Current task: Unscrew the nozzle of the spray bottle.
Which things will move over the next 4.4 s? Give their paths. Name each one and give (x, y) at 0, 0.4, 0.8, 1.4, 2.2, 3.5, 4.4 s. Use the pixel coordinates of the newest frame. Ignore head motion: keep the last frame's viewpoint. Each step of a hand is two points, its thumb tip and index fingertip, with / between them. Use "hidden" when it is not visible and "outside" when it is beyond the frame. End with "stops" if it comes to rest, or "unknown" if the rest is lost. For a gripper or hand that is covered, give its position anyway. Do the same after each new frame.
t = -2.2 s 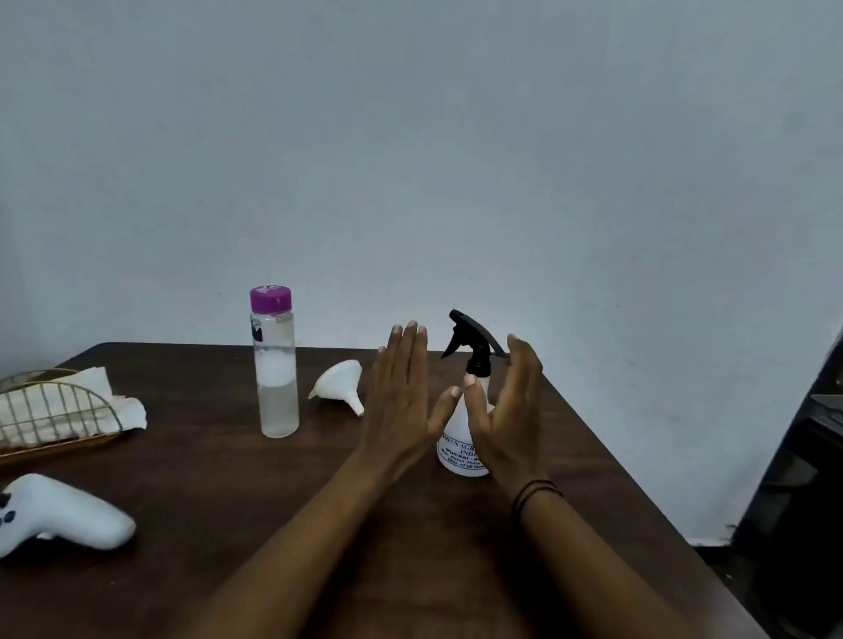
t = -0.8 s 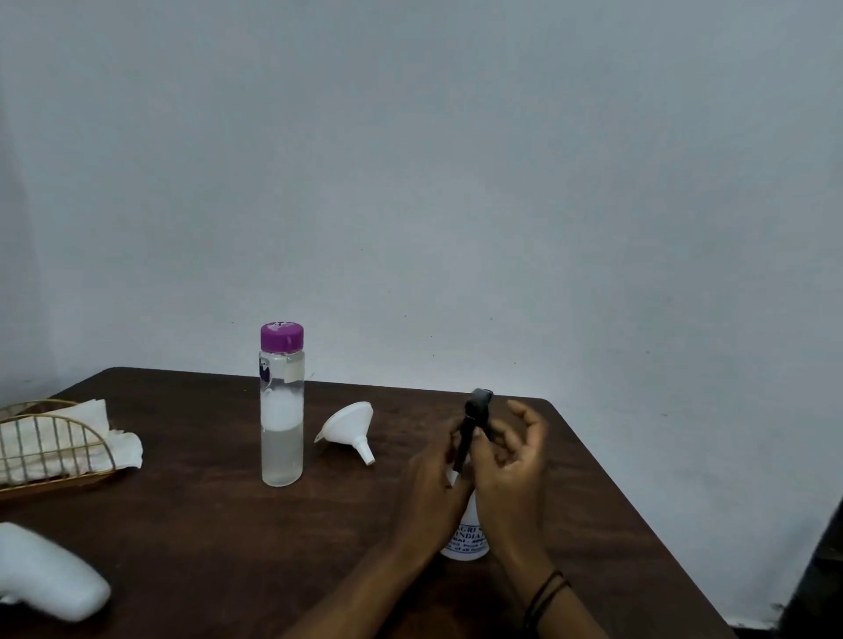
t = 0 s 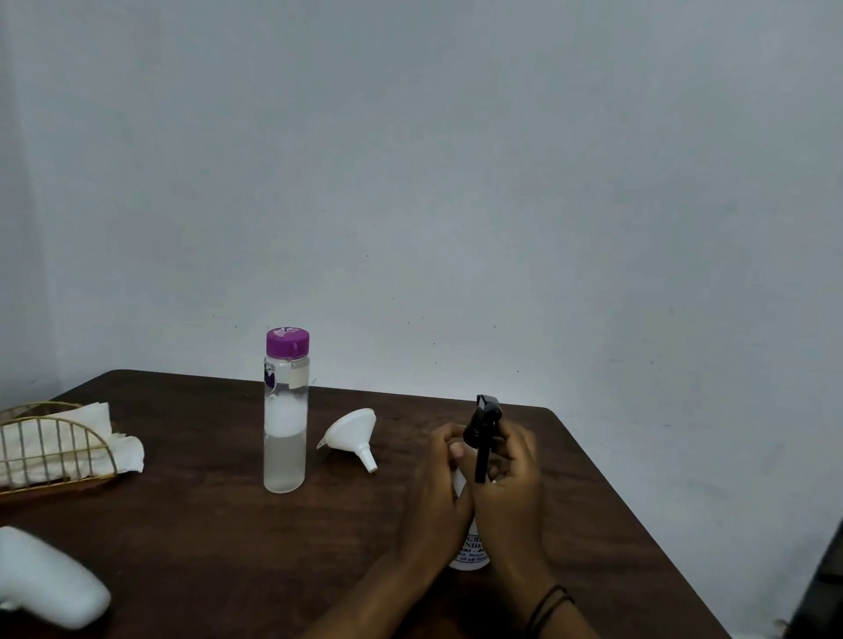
black spray nozzle with tube: (483, 422) (486, 420) (487, 419) (488, 417) (489, 415) (491, 410) (586, 283)
right hand: (456, 448)/(475, 416) (475, 445)/(484, 413) (474, 441)/(489, 414) (476, 437)/(478, 417) (466, 436)/(483, 418) (471, 433)/(472, 423) (558, 308)/(575, 292)

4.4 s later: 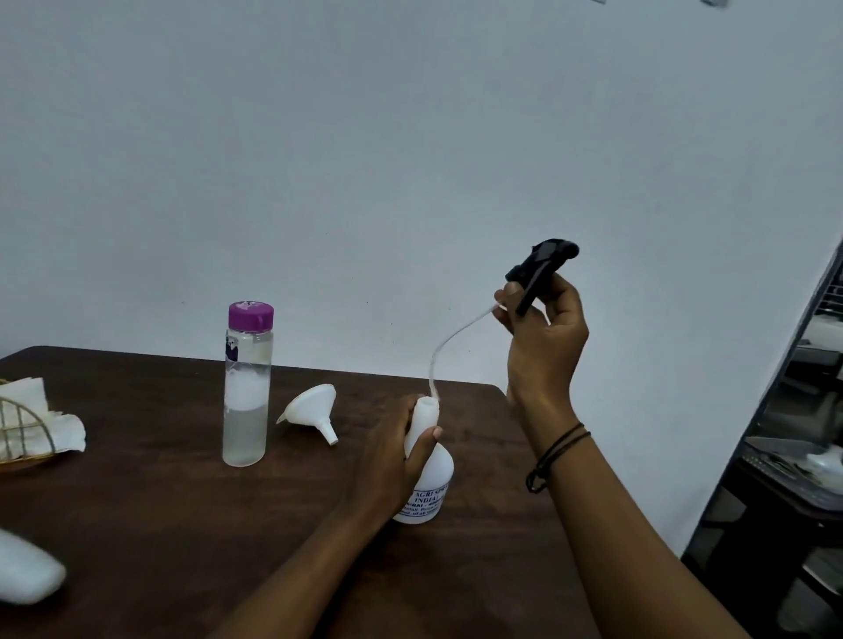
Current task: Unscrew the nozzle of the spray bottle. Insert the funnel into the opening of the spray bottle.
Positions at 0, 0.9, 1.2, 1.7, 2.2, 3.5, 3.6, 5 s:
black spray nozzle with tube: (537, 267) (465, 442) (463, 442) (456, 460) stops
white plastic funnel: (312, 410) (312, 410) (312, 410) (312, 410) (309, 412) (335, 373) (342, 374) (447, 357)
left hand: (436, 424)/(426, 402) (429, 430)/(418, 401) (432, 433)/(420, 405) (366, 407)/(369, 419) (297, 446)/(312, 442) (336, 386)/(318, 372) (345, 391)/(321, 363) (423, 449)/(415, 406)
right hand: (513, 288)/(527, 275) (482, 443)/(482, 440) (474, 449)/(480, 439) (435, 377)/(431, 384) (321, 446)/(325, 427) (327, 399)/(367, 346) (333, 404)/(382, 338) (435, 381)/(467, 348)

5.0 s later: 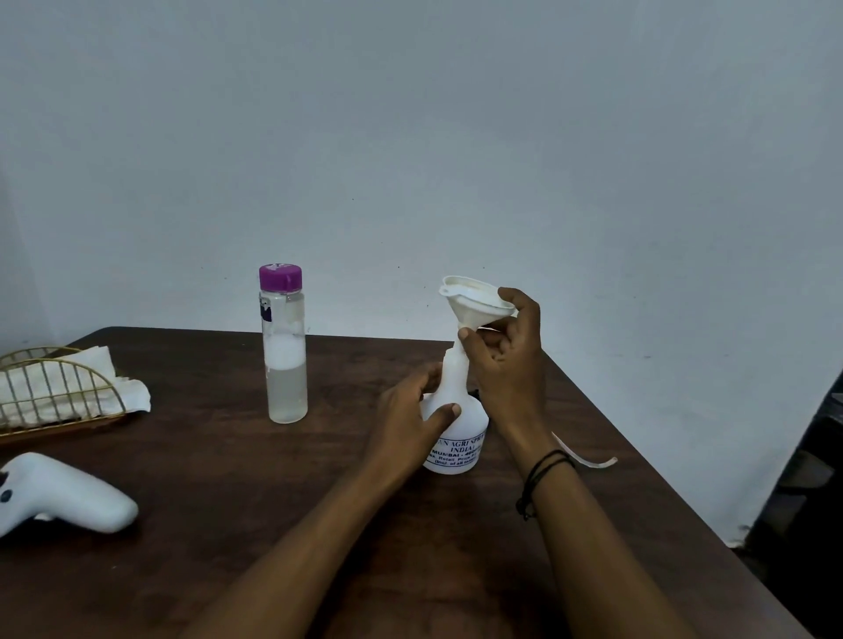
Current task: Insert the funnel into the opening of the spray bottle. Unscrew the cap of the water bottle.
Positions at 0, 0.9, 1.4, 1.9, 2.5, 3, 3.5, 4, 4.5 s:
white plastic funnel: (476, 304) (458, 323) (429, 319) stops
clear water bottle: (285, 356) (285, 356) (285, 356) (285, 356) (285, 356) (284, 356) (298, 386) (302, 391) (311, 397)
purple bottle cap: (279, 277) (279, 277) (279, 277) (279, 277) (279, 277) (285, 279) (299, 299) (306, 303) (310, 304)
left hand: (457, 400)/(446, 359) (454, 399)/(443, 362) (434, 395)/(427, 357) (402, 376)/(399, 354) (270, 326)/(245, 321) (301, 343)/(288, 336) (271, 332)/(304, 349) (277, 308)/(316, 323) (274, 305)/(322, 315)
right hand: (464, 330)/(497, 293) (450, 358)/(498, 295) (435, 379)/(469, 332) (426, 369)/(447, 346) (317, 386)/(314, 352) (293, 383)/(291, 350) (310, 352)/(315, 333) (290, 302)/(317, 285) (325, 299)/(328, 277)

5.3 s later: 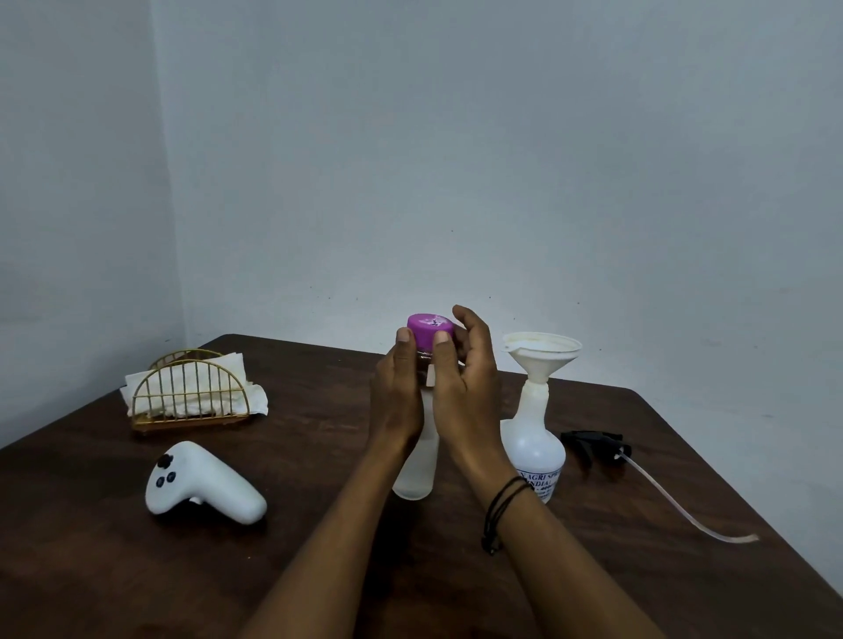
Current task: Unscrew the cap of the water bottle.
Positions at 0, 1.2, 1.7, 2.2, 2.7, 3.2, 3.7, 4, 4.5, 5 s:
purple bottle cap: (431, 331) (441, 333) (447, 334) (445, 332) (445, 332) (444, 335) (450, 318) (440, 327) (410, 353) (348, 456)
left hand: (402, 326)/(443, 347) (395, 328)/(455, 345) (411, 327)/(457, 362) (411, 328)/(457, 358) (419, 329)/(462, 361) (410, 330)/(461, 351) (404, 328)/(448, 355) (373, 323)/(421, 352) (358, 336)/(396, 364) (337, 347)/(353, 362)
right hand: (440, 333)/(451, 307) (443, 331)/(456, 305) (424, 337)/(461, 307) (437, 338)/(462, 310) (441, 335)/(469, 302) (426, 333)/(463, 304) (446, 330)/(474, 312) (436, 342)/(464, 313) (405, 368)/(435, 329) (339, 471)/(348, 419)

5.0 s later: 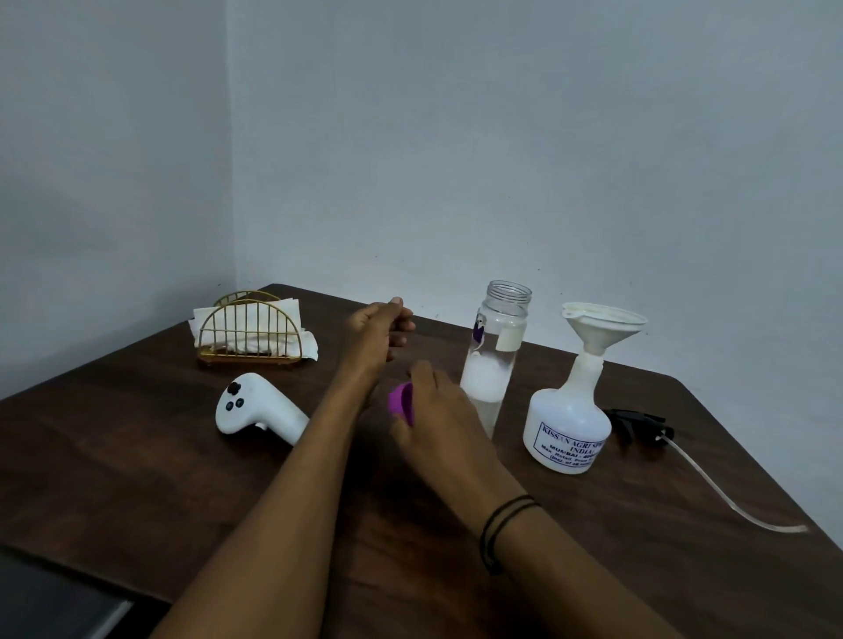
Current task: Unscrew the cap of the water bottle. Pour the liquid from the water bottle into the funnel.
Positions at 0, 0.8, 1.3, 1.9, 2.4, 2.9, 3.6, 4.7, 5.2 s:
white plastic funnel: (602, 327) (602, 327) (602, 327) (602, 327) (613, 327) stops
clear water bottle: (490, 369) (490, 369) (498, 371) (671, 420) (715, 426) (752, 411) (791, 382) (801, 343) (802, 341)
purple bottle cap: (402, 402) (406, 426) stops
left hand: (394, 300)/(409, 316) (447, 324)/(452, 338) (462, 335)/(472, 344) (608, 367)/(547, 305) (621, 355)/(592, 324) (608, 353)/(605, 326) (607, 353)/(609, 328) stops
right hand: (391, 415)/(402, 369) (487, 340)/(522, 308) (463, 359)/(521, 315) (608, 391)/(685, 341) (647, 400)/(705, 347) (683, 390)/(701, 328) (709, 370)/(685, 308) (732, 356)/(697, 304) (736, 353)/(691, 299)

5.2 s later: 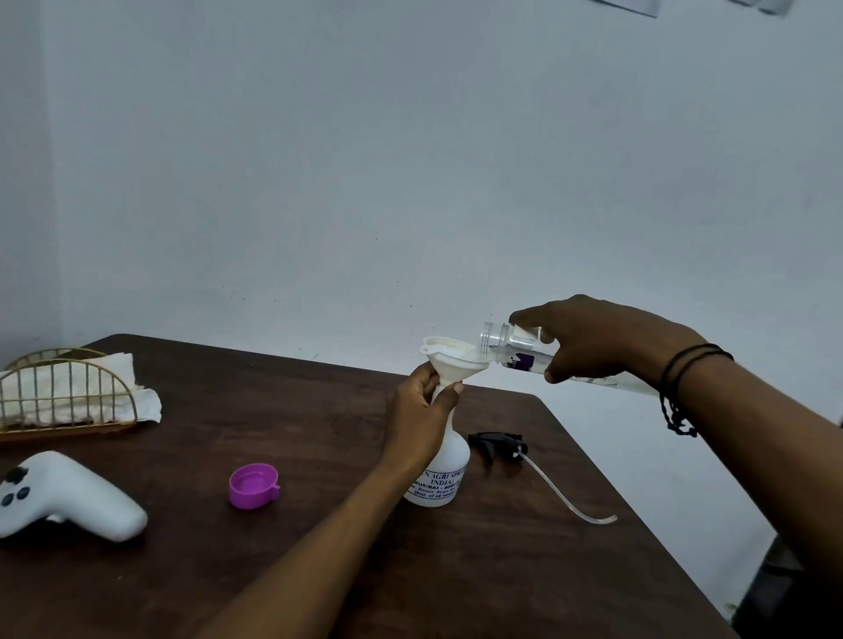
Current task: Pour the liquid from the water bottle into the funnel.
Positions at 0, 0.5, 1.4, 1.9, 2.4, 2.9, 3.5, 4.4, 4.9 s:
clear water bottle: (577, 362) (577, 349) (571, 318) (563, 290) (559, 283) (566, 289) (550, 392) (350, 420) (338, 395)
left hand: (459, 381)/(458, 360) (459, 382)/(458, 359) (458, 383)/(456, 363) (458, 382)/(453, 365) (459, 380)/(454, 361) (460, 382)/(451, 361) (460, 392)/(446, 366) (331, 368)/(347, 400) (345, 377)/(340, 376)
right hand: (547, 374)/(514, 330) (549, 369)/(516, 332) (539, 328)/(488, 307) (537, 315)/(480, 289) (536, 310)/(481, 292) (550, 316)/(488, 287) (518, 386)/(521, 321) (328, 411)/(365, 365) (315, 433)/(327, 430)

